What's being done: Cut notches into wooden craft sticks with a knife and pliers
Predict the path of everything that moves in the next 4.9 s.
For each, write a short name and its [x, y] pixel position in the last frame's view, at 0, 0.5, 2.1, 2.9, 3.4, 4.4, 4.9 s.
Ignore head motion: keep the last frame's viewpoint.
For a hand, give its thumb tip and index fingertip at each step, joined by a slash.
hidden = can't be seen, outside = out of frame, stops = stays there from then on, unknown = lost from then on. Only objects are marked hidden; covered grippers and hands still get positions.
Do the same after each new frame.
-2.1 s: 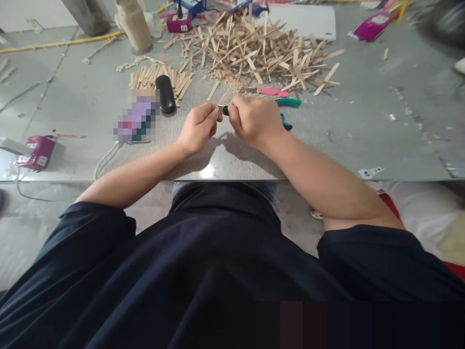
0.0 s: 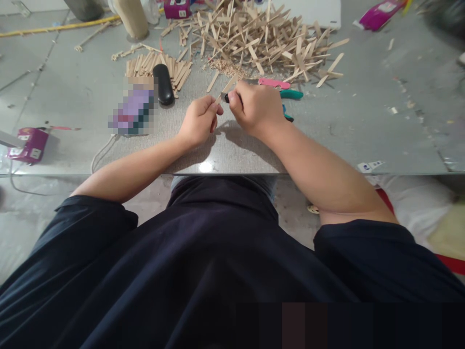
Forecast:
wooden craft stick: [221, 97] [219, 92] [214, 171] [248, 153] [256, 142] [209, 167] [214, 168]
blue and black utility knife: [227, 98] [254, 81] [267, 81] [288, 66] [281, 70] [230, 165] [232, 163]
left hand: [218, 102]/[217, 115] [211, 102]/[215, 113] [206, 166]/[210, 171] [229, 150]/[234, 157] [240, 144]/[243, 152] [210, 185]/[202, 168] [213, 186]/[203, 170]
right hand: [225, 95]/[229, 102] [232, 74]/[236, 90] [250, 86]/[247, 83] [279, 74]/[264, 71] [279, 83]/[248, 67] [219, 169]/[231, 172] [221, 166]/[236, 171]

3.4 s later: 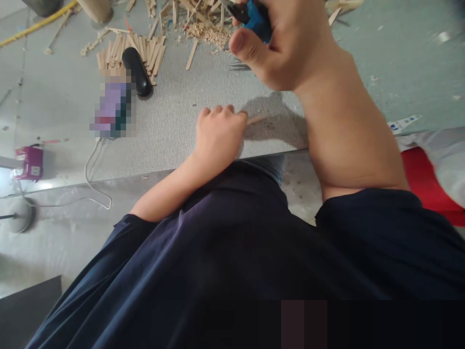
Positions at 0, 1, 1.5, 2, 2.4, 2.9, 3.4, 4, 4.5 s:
wooden craft stick: [249, 120] [203, 157] [210, 157] [209, 156] [213, 156] [215, 165] stops
blue and black utility knife: [258, 19] [223, 153] [224, 150] [224, 147] [221, 146] [227, 160] [226, 162] [225, 161] [222, 162]
left hand: [231, 126]/[236, 135] [207, 176]/[196, 159] [212, 175]/[199, 161] [211, 175]/[199, 161] [213, 174]/[203, 160] [197, 171]/[198, 170] [199, 170]/[197, 170] [203, 166]/[199, 167] [204, 171]/[200, 170]
right hand: [249, 40]/[220, 27] [211, 159]/[226, 159] [214, 155]/[231, 157] [215, 153]/[234, 158] [213, 153]/[236, 157] [217, 167]/[236, 168] [217, 167]/[234, 167] [216, 166]/[234, 168] [212, 166]/[232, 168]

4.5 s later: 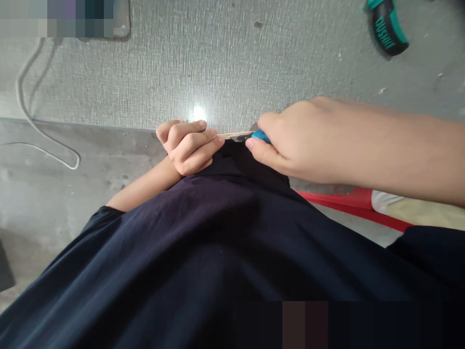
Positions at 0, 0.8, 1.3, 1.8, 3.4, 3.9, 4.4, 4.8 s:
wooden craft stick: [226, 135] [226, 134] [226, 133] [225, 133] [225, 129] [227, 128] [223, 130] [226, 113]
blue and black utility knife: [260, 137] [253, 141] [256, 142] [261, 144] [260, 134] [260, 132] [263, 129] [269, 98]
left hand: [210, 139]/[203, 137] [201, 150]/[202, 139] unknown
right hand: [248, 140]/[267, 147] [249, 146]/[265, 143] [248, 144]/[262, 141] [251, 147]/[263, 149] [251, 138]/[261, 145] [252, 136]/[262, 139] [253, 132]/[247, 122] [255, 106]/[252, 105]

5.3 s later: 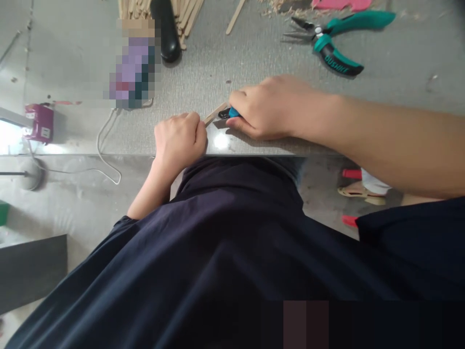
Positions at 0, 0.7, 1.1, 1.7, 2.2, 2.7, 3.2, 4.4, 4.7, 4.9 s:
blue and black utility knife: [233, 113] [226, 118] [226, 118] [226, 119] [225, 118] [225, 118] [224, 118] [218, 118] stops
right hand: [225, 123]/[231, 112] [214, 126]/[227, 112] [215, 128]/[226, 113] [215, 126]/[226, 112] [215, 126]/[226, 112] [215, 126]/[225, 112] [212, 127]/[228, 109] [210, 124]/[227, 108] stops

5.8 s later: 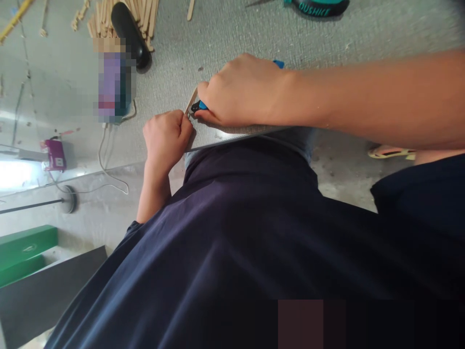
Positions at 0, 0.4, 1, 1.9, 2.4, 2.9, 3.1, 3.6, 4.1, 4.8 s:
wooden craft stick: [188, 108] [177, 105] [192, 114] [191, 115] [190, 115] [187, 114] [187, 114] [188, 114] [190, 111] [193, 111]
blue and black utility knife: [203, 106] [209, 105] [211, 109] [208, 110] [205, 113] [201, 113] [201, 113] [200, 111] [206, 107] [240, 51]
left hand: [185, 117]/[177, 133] [182, 113]/[176, 129] [188, 120]/[176, 136] [189, 124]/[175, 137] [188, 127]/[177, 138] [187, 127]/[177, 136] [186, 127]/[176, 137] [186, 127]/[176, 135] [186, 119]/[178, 135] [191, 118]/[186, 130]
right hand: [194, 115]/[208, 96] [203, 113]/[220, 97] [200, 119]/[214, 101] [196, 121]/[212, 101] [194, 123]/[213, 104] [192, 123]/[210, 104] [193, 123]/[209, 105] [191, 120]/[209, 103] [199, 116]/[210, 98] [210, 67]/[232, 58]

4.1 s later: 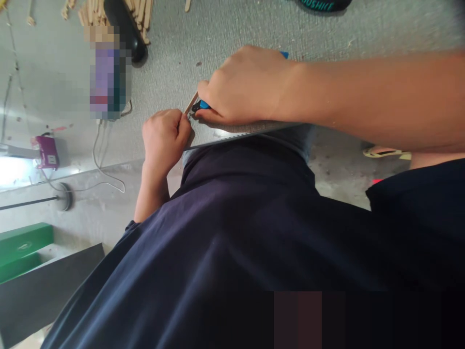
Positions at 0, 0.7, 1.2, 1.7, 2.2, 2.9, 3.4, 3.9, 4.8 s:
wooden craft stick: [188, 109] [191, 108] [204, 127] [214, 129] [220, 127] [225, 125] [224, 127] [218, 126] [219, 124]
blue and black utility knife: [204, 105] [240, 46] [212, 70] [269, 135] [269, 138] [309, 122] hidden hidden [298, 142]
left hand: [183, 117]/[176, 133] [189, 115]/[184, 128] [202, 143]/[202, 131] [213, 151]/[213, 136] [218, 152]/[218, 135] [215, 145]/[220, 136] [217, 145]/[228, 136] [213, 147]/[216, 135] [214, 145]/[211, 138]
right hand: [197, 114]/[209, 95] [208, 63]/[231, 53] [204, 82]/[227, 98] [221, 122]/[233, 137] [219, 122]/[232, 138] [226, 121]/[240, 135] unknown

